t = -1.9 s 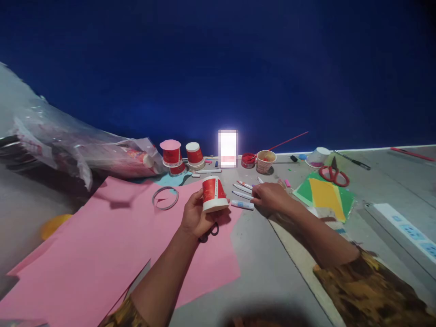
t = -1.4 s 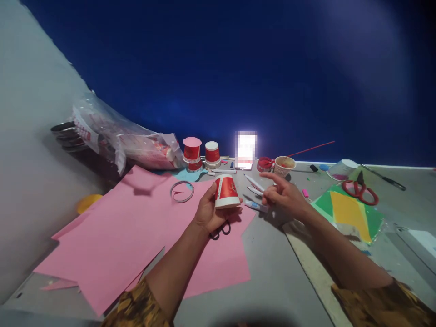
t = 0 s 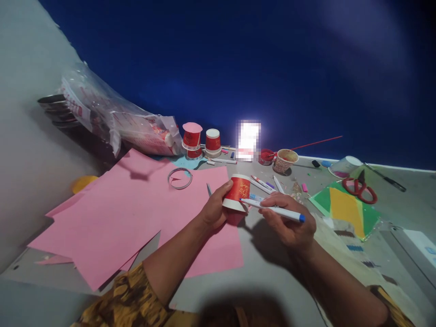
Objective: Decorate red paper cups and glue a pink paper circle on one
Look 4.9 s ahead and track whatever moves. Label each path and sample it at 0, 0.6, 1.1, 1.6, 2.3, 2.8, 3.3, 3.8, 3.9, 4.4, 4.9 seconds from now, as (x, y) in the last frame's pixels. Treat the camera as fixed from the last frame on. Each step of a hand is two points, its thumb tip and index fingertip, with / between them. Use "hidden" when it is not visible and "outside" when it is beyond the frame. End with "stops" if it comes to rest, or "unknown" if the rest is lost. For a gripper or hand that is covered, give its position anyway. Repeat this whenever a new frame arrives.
right hand: (264, 208)/(262, 206) (263, 208)/(260, 208) (262, 208)/(259, 207) (264, 206)/(261, 206) (264, 210)/(261, 211) (262, 209)/(260, 210) (263, 212)/(259, 214) stops

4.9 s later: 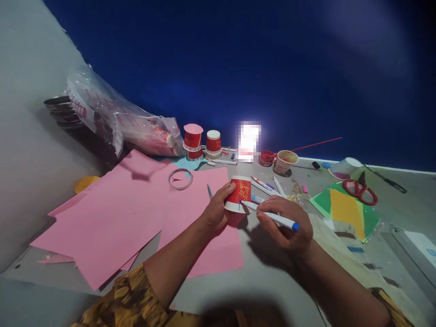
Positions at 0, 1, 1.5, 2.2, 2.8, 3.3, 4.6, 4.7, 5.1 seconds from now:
right hand: (261, 212)/(257, 213) (256, 218)/(253, 219) (262, 212)/(259, 213) (260, 214)/(258, 213) (255, 215)/(253, 216) (253, 219)/(255, 217) stops

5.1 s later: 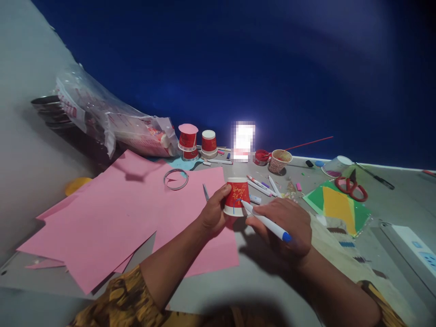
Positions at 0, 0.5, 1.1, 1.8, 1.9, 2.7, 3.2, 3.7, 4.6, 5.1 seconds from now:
white marker with blue end: (265, 220) (268, 218) (270, 219) (273, 219) (273, 218) (273, 219) (272, 228) (271, 222) (276, 209) (278, 209)
right hand: (247, 219)/(253, 214) (251, 216)/(256, 213) (253, 216)/(257, 213) (258, 213)/(259, 214) (259, 213)/(258, 214) (260, 215)/(257, 217) (258, 223)/(257, 227) (260, 217)/(259, 222) (264, 205)/(262, 208) (265, 205)/(265, 208)

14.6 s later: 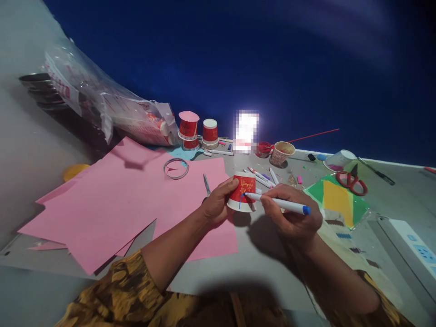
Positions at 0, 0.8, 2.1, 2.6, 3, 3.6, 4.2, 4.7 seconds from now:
left hand: (241, 179)/(249, 177) (239, 179)/(246, 178) (234, 173)/(245, 178) (237, 176)/(246, 177) (238, 175)/(245, 179) (237, 176)/(245, 179) (234, 174)/(245, 178) (233, 173)/(245, 178)
right hand: (262, 196)/(261, 201) (266, 192)/(266, 199) (263, 198)/(261, 201) (259, 199)/(259, 203) (262, 196)/(263, 201) (262, 195)/(263, 201) (268, 192)/(269, 198) (269, 194)/(269, 202)

